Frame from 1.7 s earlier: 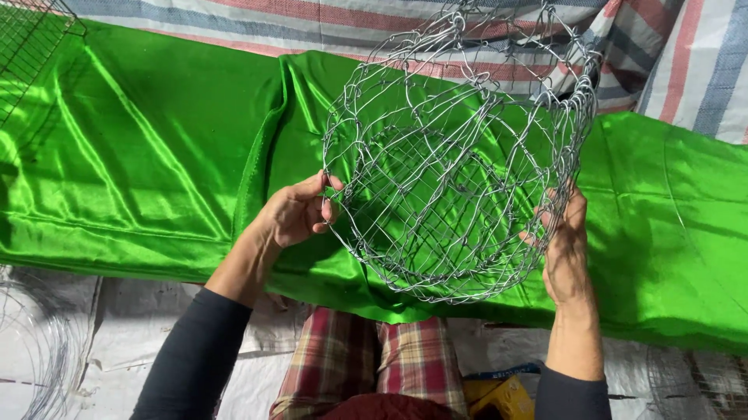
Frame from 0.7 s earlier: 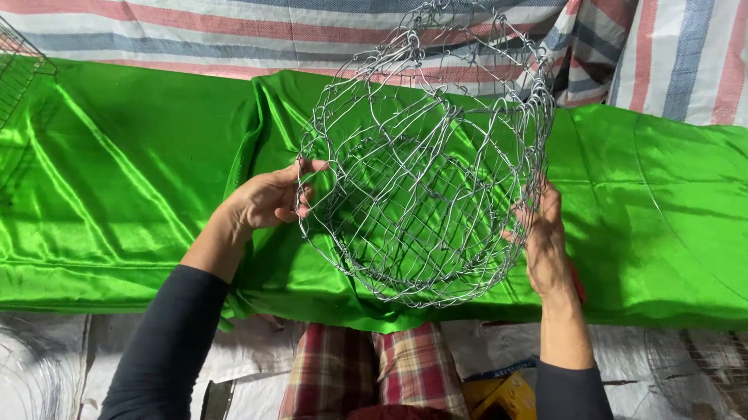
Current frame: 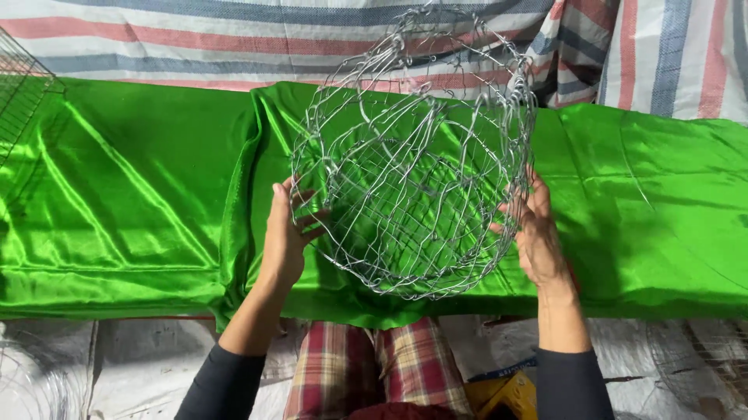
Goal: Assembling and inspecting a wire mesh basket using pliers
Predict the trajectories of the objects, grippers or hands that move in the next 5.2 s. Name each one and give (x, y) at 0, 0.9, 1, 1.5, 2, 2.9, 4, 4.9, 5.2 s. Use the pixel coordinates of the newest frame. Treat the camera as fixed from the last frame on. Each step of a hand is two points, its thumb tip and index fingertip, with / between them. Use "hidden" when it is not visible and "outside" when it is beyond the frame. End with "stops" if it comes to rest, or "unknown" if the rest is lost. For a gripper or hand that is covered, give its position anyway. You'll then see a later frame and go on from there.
silver wire mesh basket: (414, 159) (401, 133) (405, 133) (427, 133) (423, 138) (423, 138) (422, 147) (415, 143) (415, 137)
left hand: (275, 183)/(296, 174) (248, 134)/(270, 135) (262, 140)/(283, 142) (282, 100)/(310, 112) (262, 159)/(239, 146) (337, 258)/(318, 243) (402, 268)/(391, 263) (314, 225)/(285, 202) (286, 191)/(282, 170)
right hand: (516, 191)/(524, 165) (533, 207)/(539, 184) (534, 171)/(516, 153) (512, 231)/(537, 187) (549, 210)/(548, 189) (523, 230)/(529, 210) (461, 257)/(453, 247) (479, 245)/(480, 235) (546, 192)/(538, 172)

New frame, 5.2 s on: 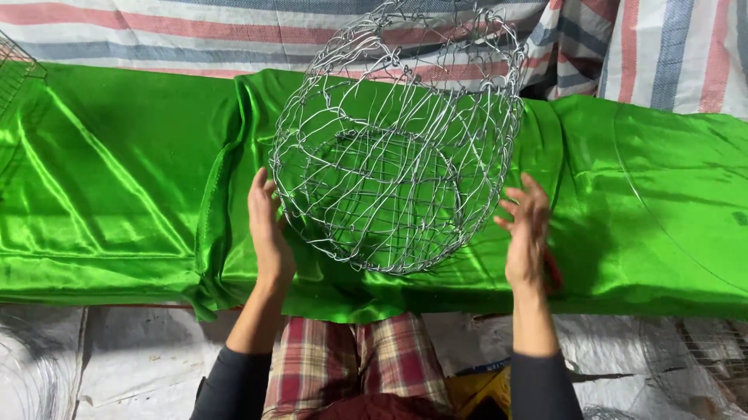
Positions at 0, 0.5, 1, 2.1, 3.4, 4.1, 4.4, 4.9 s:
silver wire mesh basket: (397, 138) (405, 132) (395, 144) (397, 149) (401, 152) (410, 176) (418, 169) (478, 131)
left hand: (261, 190)/(262, 168) (233, 162)/(238, 129) (252, 103)/(281, 92) (394, 276)/(384, 259) (260, 213)/(249, 196) (266, 200)/(263, 172) (277, 194)/(284, 173) (289, 251)/(263, 232)
right hand: (528, 197)/(524, 176) (536, 187)/(532, 156) (487, 253)/(491, 215) (425, 268)/(431, 262) (519, 193)/(510, 176) (493, 198)/(491, 178) (503, 201)/(507, 174) (566, 200)/(564, 182)

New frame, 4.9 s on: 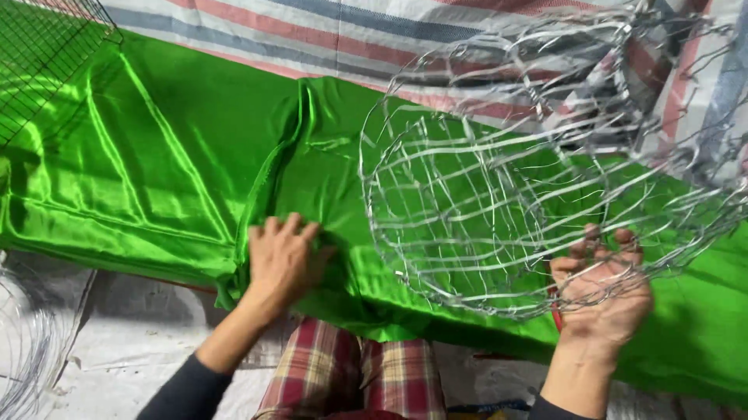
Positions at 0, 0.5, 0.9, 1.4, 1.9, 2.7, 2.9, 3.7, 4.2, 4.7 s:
silver wire mesh basket: (538, 169) (484, 174) (467, 174) (469, 182) (462, 186) (441, 184) (430, 175) (447, 174) (462, 180) (449, 170)
left hand: (331, 250)/(310, 226) (348, 252)/(320, 211) (366, 259)/(355, 229) (415, 307)/(382, 247) (330, 214)/(320, 179) (336, 98)/(364, 111) (296, 92)/(302, 89) (472, 304)/(455, 277) (434, 296)/(405, 268) (406, 292)/(365, 246)
right hand: (622, 253)/(624, 234) (542, 273)/(569, 246) (545, 253)/(552, 240) (440, 311)/(449, 296) (568, 286)/(577, 252) (434, 327)/(480, 281) (484, 318)/(505, 287) (497, 298)/(497, 286) (452, 319)/(450, 311) (433, 303)/(439, 303)

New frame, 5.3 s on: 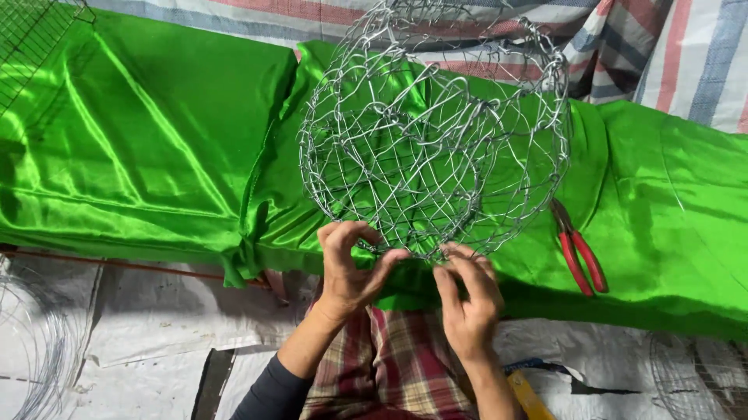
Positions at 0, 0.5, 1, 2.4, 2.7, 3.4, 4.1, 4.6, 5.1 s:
silver wire mesh basket: (435, 131) (438, 131) (438, 134) (521, 143) (522, 147) (429, 122) (412, 134) stops
left hand: (404, 251)/(367, 222) (424, 262)/(370, 213) (393, 272)/(347, 236) (314, 106)/(311, 96) (260, 76)/(257, 67) (308, 221)/(293, 194) (454, 281)/(462, 259) (465, 273)/(466, 243) (465, 288)/(463, 256)
right hand: (435, 263)/(443, 259) (456, 258)/(461, 264) (476, 278)/(487, 257) (604, 241)/(631, 224) (637, 246)/(638, 237) (410, 224)/(472, 185) (467, 256)/(475, 232) (466, 253)/(475, 243) (471, 258)/(476, 239)

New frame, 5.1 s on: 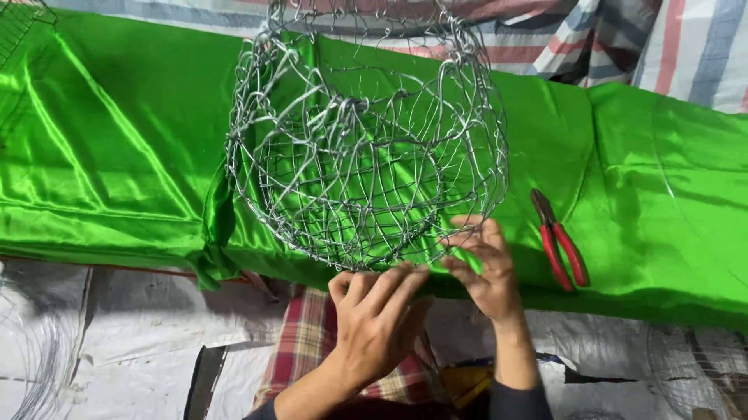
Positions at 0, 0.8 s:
silver wire mesh basket: (368, 134) (393, 121)
left hand: (425, 297)/(419, 264) (209, 114)/(225, 88)
right hand: (442, 262)/(446, 243) (564, 213)/(535, 158)

